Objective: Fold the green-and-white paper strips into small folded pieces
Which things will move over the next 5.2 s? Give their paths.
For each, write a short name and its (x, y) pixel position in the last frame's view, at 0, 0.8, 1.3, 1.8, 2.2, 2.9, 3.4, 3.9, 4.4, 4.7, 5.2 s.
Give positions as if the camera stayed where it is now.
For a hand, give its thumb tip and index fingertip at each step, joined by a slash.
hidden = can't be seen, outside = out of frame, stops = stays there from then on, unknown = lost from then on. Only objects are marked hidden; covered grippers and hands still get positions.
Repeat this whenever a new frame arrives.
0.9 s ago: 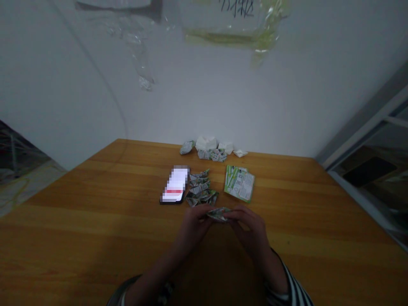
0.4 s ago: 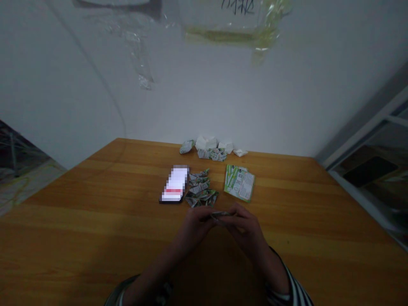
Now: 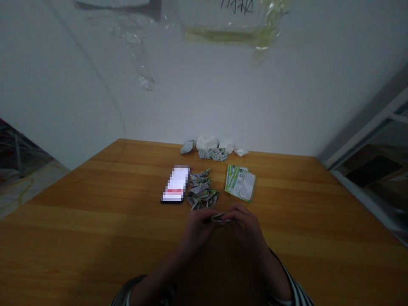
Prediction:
folded green-and-white paper piece: (219, 218) (223, 215) (223, 221) (223, 218) (221, 217) (221, 231) stops
green-and-white printed paper slip: (244, 184) (244, 184) (244, 184) (244, 184) (244, 184) (244, 184) (243, 184) (225, 194) (215, 201) (213, 209) (220, 200)
left hand: (222, 221)/(225, 223) (224, 218)/(221, 223) (223, 218)/(216, 227) (210, 203)/(213, 200) (222, 219)/(224, 210) (209, 202)/(212, 190) (211, 203)/(214, 193) (207, 196)/(215, 192) (211, 206)/(213, 193) (213, 212)/(218, 202) (209, 200)/(217, 197)
right hand: (226, 217)/(221, 221) (225, 218)/(223, 214) (221, 219)/(221, 205) (246, 199)/(241, 192) (229, 204)/(226, 212) (240, 199)/(238, 191) (243, 196)/(238, 195) (231, 211)/(224, 206) (232, 207)/(226, 201) (227, 216)/(223, 214) (229, 207)/(231, 217)

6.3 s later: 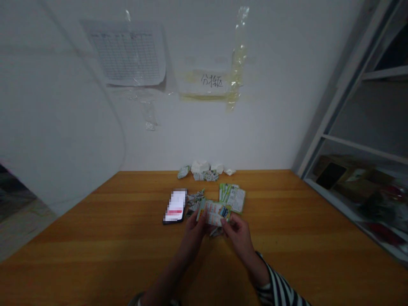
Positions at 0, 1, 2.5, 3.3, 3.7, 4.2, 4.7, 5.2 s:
green-and-white printed paper slip: (215, 213) (214, 214) (217, 230) (220, 219) (222, 219) (223, 212) (219, 213) (219, 216)
left hand: (208, 213)/(210, 212) (207, 212)/(210, 217) (211, 215)/(211, 224) (213, 219)/(217, 217) (217, 219)/(215, 219) (217, 222)/(216, 212) (214, 221)/(214, 222) (214, 217)/(210, 225)
right hand: (222, 219)/(227, 230) (222, 220)/(226, 232) (221, 221)/(221, 234) (228, 216)/(226, 229) (231, 212)/(228, 202) (228, 217)/(228, 222) (227, 219)/(230, 226) (224, 218)/(228, 227)

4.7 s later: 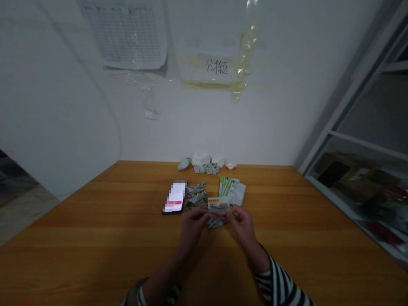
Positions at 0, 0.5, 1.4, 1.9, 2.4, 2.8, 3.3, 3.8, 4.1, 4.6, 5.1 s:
green-and-white printed paper slip: (219, 206) (218, 209) (218, 211) (223, 224) (225, 228) (227, 225) (226, 225) (223, 226) (219, 225) (224, 218) (212, 217)
left hand: (212, 213)/(212, 215) (213, 210)/(209, 217) (212, 210)/(212, 211) (221, 217)/(221, 222) (223, 221)/(220, 224) (223, 222)/(218, 220) (224, 222)/(218, 225) (221, 218)/(215, 212) (220, 215)/(217, 225) (223, 218)/(222, 225) (210, 208)/(209, 219)
right hand: (226, 213)/(229, 219) (223, 212)/(227, 221) (223, 211)/(226, 221) (223, 214)/(223, 207) (227, 215)/(226, 223) (231, 213)/(229, 220) (229, 216)/(227, 221) (228, 215)/(225, 222) (226, 214)/(222, 221) (232, 209)/(228, 218) (219, 225)/(218, 200)

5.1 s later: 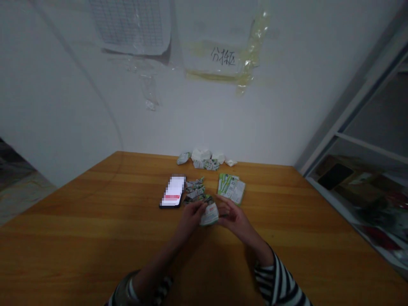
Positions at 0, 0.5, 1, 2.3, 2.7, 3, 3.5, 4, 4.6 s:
green-and-white printed paper slip: (210, 214) (211, 230) (204, 229) (214, 219) (214, 220) (214, 221) (214, 225) (214, 225) (217, 218)
left hand: (208, 205)/(206, 215) (214, 218)/(208, 228) (213, 217)/(204, 228) (213, 209)/(208, 218) (214, 209)/(208, 218) (214, 209)/(209, 218) (215, 215)/(215, 221) (212, 217)/(214, 221) (211, 212)/(214, 215)
right hand: (217, 222)/(217, 197) (215, 235)/(213, 227) (213, 232)/(209, 229) (218, 214)/(218, 221) (219, 214)/(219, 223) (219, 214)/(220, 226) (219, 214)/(221, 224) (215, 217)/(219, 225) (217, 213)/(215, 222)

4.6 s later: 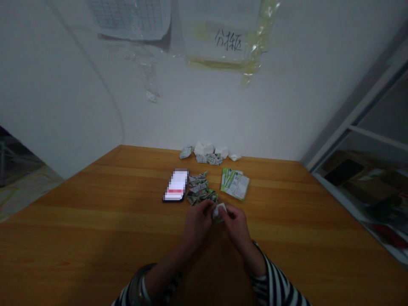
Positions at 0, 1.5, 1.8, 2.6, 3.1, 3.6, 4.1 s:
green-and-white printed paper slip: (219, 212) (218, 207) (217, 207) (221, 202) (224, 206) stops
left hand: (213, 207)/(216, 210) (215, 201)/(219, 201) (214, 200)/(218, 199) (217, 206)/(221, 198) (221, 206)/(226, 201) (219, 204)/(222, 201) (217, 205)/(218, 195)
right hand: (220, 208)/(218, 217) (223, 212)/(215, 210) (220, 213)/(215, 209) (222, 207)/(222, 213) (225, 204)/(226, 210) (225, 204)/(227, 210) (220, 205)/(221, 196)

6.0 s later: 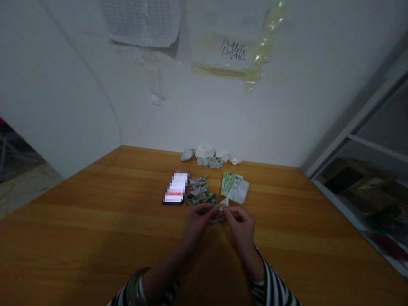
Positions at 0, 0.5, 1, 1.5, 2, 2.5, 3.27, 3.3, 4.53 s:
green-and-white printed paper slip: (221, 206) (220, 206) (220, 213) (221, 216) (216, 217) (222, 210) (223, 209) (223, 209) (221, 214)
left hand: (220, 208)/(218, 209) (219, 208)/(216, 208) (218, 210)/(217, 213) (214, 204)/(218, 203) (215, 210)/(214, 217) (220, 211)/(221, 218) (222, 213)/(227, 215) (222, 213)/(228, 216) (216, 213)/(221, 214)
right hand: (224, 209)/(224, 213) (223, 209)/(224, 197) (222, 210)/(223, 220) (224, 214)/(220, 211) (220, 213)/(217, 209) (228, 205)/(220, 204) (226, 206)/(219, 197) stops

